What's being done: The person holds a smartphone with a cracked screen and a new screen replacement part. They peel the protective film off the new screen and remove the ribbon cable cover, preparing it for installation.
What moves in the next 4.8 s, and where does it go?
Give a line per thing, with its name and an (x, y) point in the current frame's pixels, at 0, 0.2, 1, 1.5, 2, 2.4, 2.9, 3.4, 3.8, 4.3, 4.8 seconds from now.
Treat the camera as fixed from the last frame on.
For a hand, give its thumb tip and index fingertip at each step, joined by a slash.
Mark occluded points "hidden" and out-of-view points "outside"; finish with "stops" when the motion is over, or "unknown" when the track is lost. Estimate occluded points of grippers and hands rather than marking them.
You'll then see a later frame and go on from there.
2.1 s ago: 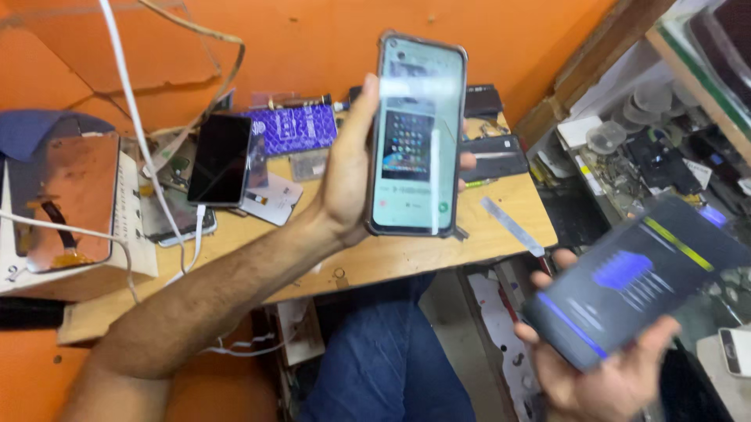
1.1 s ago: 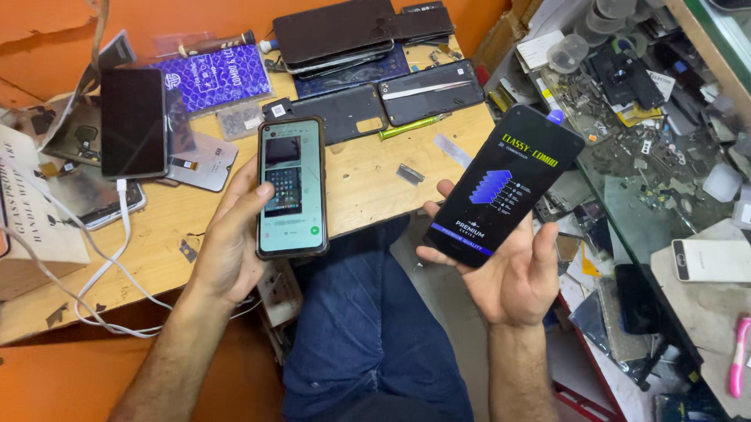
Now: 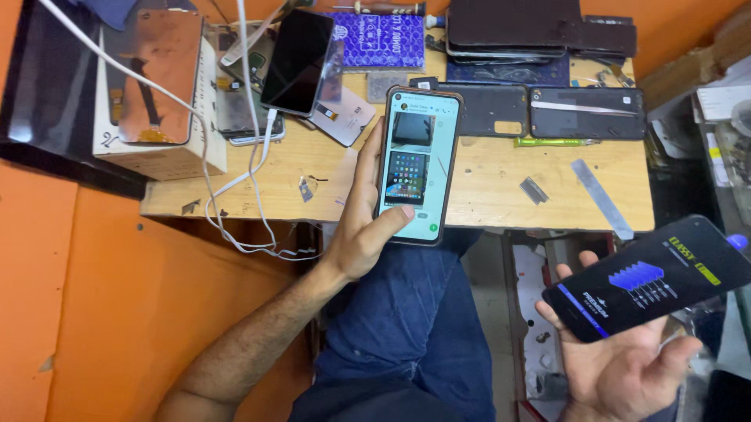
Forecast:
smartphone in a dark case showing a chat: (418, 165) (380, 131) (276, 94) stops
open-backed phone with Classy-Combo replacement screen: (645, 279) (647, 280) (677, 275) (670, 279) (665, 282) (659, 262) (663, 260) (657, 263) (640, 267) (642, 264) (631, 264)
left hand: (405, 215)/(380, 124) (368, 164)/(344, 84) (268, 88)/(272, 77) (404, 185)/(398, 189) (540, 212)/(547, 191) (535, 195)/(542, 178) (541, 196)/(544, 189) (612, 242)/(625, 210) (597, 244)/(615, 226) (550, 185)/(559, 175) (519, 169)/(518, 163)
right hand: (696, 346)/(643, 252) (706, 338)/(651, 251) (738, 338)/(673, 255) (651, 323)/(667, 262) (671, 297)/(650, 262) (641, 286)/(648, 250) (676, 296)/(652, 245) (684, 309)/(645, 250) (669, 309)/(633, 252) (655, 295)/(627, 245) (615, 285)/(617, 251)

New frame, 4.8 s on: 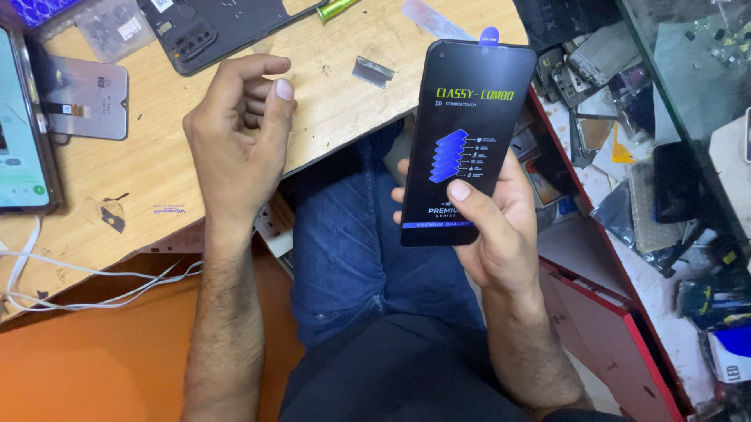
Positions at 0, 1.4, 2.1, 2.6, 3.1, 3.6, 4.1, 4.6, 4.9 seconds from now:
open-backed phone with Classy-Combo replacement screen: (466, 143) (461, 131) (431, 41) outside (293, 48) (285, 63) stops
left hand: (285, 83)/(281, 74) (281, 90)/(272, 94) (266, 92)/(259, 95) outside outside/(334, 4) (169, 14)/(323, 12) (178, 20)/(322, 15) (185, 25)/(320, 21) (184, 24)/(305, 8)
right hand: (454, 182)/(449, 131) (476, 192)/(452, 111) (488, 88)/(410, 23) (394, 8)/outside (362, 58)/(314, 58) (212, 42)/outside (352, 92)/(353, 59) (273, 49)/outside (235, 98)/(247, 22)

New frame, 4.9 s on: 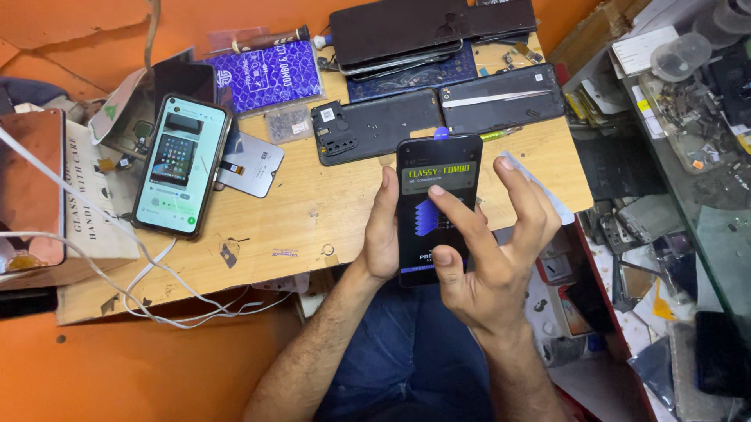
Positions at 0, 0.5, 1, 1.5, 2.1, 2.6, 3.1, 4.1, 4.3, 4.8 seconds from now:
open-backed phone with Classy-Combo replacement screen: (438, 210) (435, 207) (435, 208) (426, 204) (429, 209) (428, 209) (418, 202) (390, 193) (392, 196) (392, 200)
left hand: (379, 171)/(460, 176) (375, 167)/(466, 188) (374, 168)/(461, 186) (364, 171)/(455, 187) (368, 178)/(449, 180) (367, 178)/(447, 178) (356, 179)/(448, 184) (325, 184)/(421, 171) (327, 183)/(424, 175) (325, 186)/(425, 180)
right hand: (431, 248)/(438, 192) (483, 281)/(471, 233) (480, 286)/(462, 227) (443, 324)/(435, 275) (453, 269)/(456, 206) (458, 270)/(453, 208) (430, 317)/(432, 259) (400, 328)/(417, 264) (403, 325)/(421, 257) (388, 330)/(406, 260)

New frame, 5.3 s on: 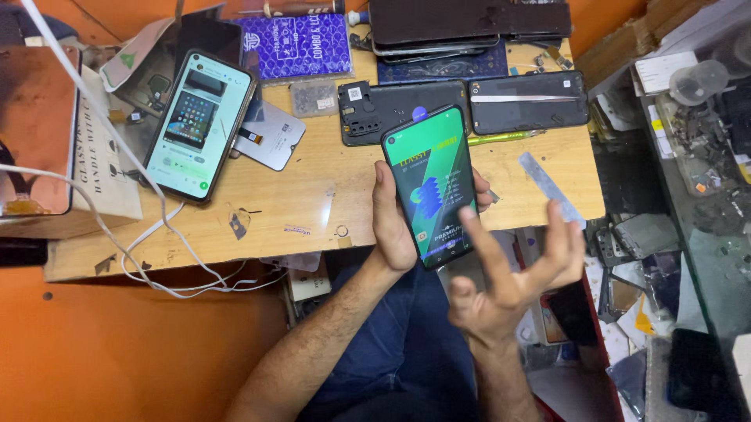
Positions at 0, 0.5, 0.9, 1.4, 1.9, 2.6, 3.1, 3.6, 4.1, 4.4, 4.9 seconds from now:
left hand: (370, 164)/(472, 173) (369, 171)/(469, 173) (371, 174)/(461, 160) (368, 169)/(464, 176) (371, 167)/(471, 177) (373, 167)/(470, 172) (370, 170)/(471, 175) (369, 168)/(471, 181) (371, 161)/(471, 184) (374, 163)/(474, 175) (374, 163)/(476, 185)
right hand: (434, 290)/(455, 224) (406, 294)/(430, 213) (407, 279)/(430, 194) (404, 279)/(421, 199) (479, 284)/(479, 216) (471, 271)/(475, 203) (425, 294)/(436, 216) (412, 297)/(421, 221) (499, 286)/(485, 216) (444, 293)/(450, 224) (430, 285)/(434, 216)

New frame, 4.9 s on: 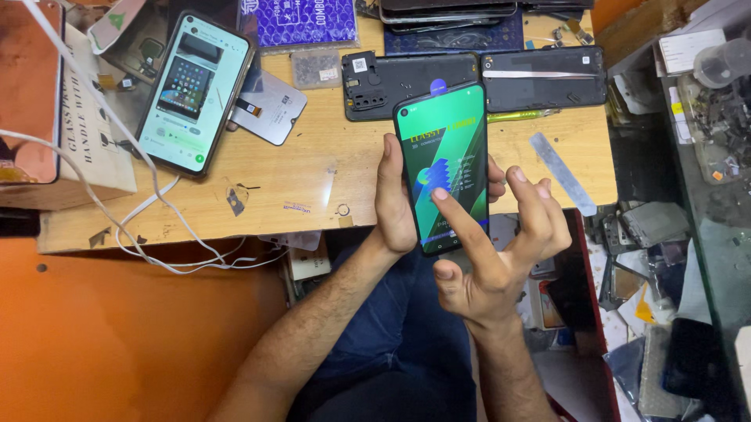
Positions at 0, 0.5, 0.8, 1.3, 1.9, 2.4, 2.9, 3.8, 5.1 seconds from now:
open-backed phone with Classy-Combo replacement screen: (441, 168) (442, 169) (444, 170) (443, 166) (444, 165) (443, 164) (444, 167) (526, 240) (487, 278)
flat phone battery: hidden hidden hidden hidden hidden hidden hidden (519, 259) (490, 310)
left hand: (377, 136)/(485, 164) (378, 138)/(483, 167) (379, 145)/(481, 157) (380, 137)/(481, 150) (379, 138)/(482, 155) (378, 138)/(481, 156) (378, 141)/(483, 163) (501, 251)/(486, 231) (494, 268)/(491, 253)
right hand: (432, 266)/(439, 195) (420, 279)/(428, 209) (425, 263)/(422, 189) (454, 273)/(446, 193) (447, 266)/(437, 192) (444, 260)/(437, 199) (449, 250)/(429, 185) (554, 307)/(496, 223) (538, 346)/(461, 263)

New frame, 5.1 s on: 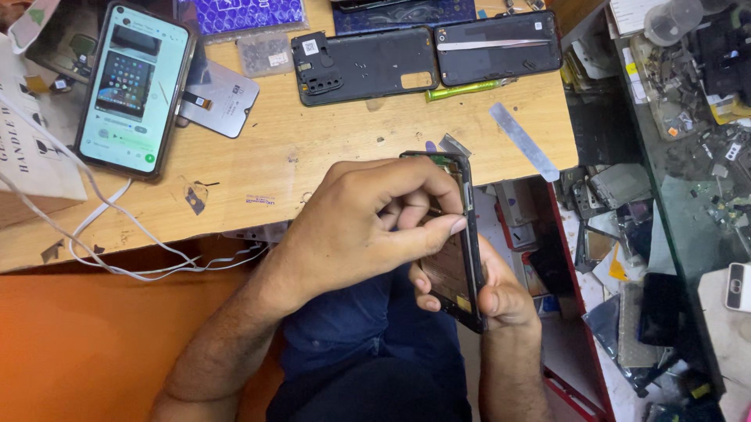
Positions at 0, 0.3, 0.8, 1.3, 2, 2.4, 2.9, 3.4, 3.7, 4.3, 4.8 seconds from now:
open-backed phone with Classy-Combo replacement screen: (448, 240) (474, 208) (473, 199) (458, 185) (457, 183) (440, 185) (465, 205) (442, 228) (443, 229) (438, 249) (489, 200)
flat phone battery: (447, 267) (469, 228) (462, 213) (440, 195) (405, 189) (320, 168) (227, 152) (235, 160) stops
left hand: (448, 227)/(444, 211) (465, 252)/(468, 232) (439, 262)/(450, 242) (425, 243)/(432, 219) (405, 233)/(402, 220) (314, 215)/(296, 200) (244, 186)/(220, 176) (441, 211)/(435, 189) (443, 210)/(442, 187) (435, 225)/(427, 208) (399, 262)/(383, 262)
right hand: (497, 298)/(425, 230) (520, 265)/(452, 202) (502, 244)/(452, 192) (466, 221)/(438, 174) (435, 228)/(451, 165) (440, 241)/(430, 166) (522, 251)/(427, 177) (478, 293)/(423, 217) (482, 296)/(424, 210) (483, 308)/(419, 217) (518, 265)/(458, 178)

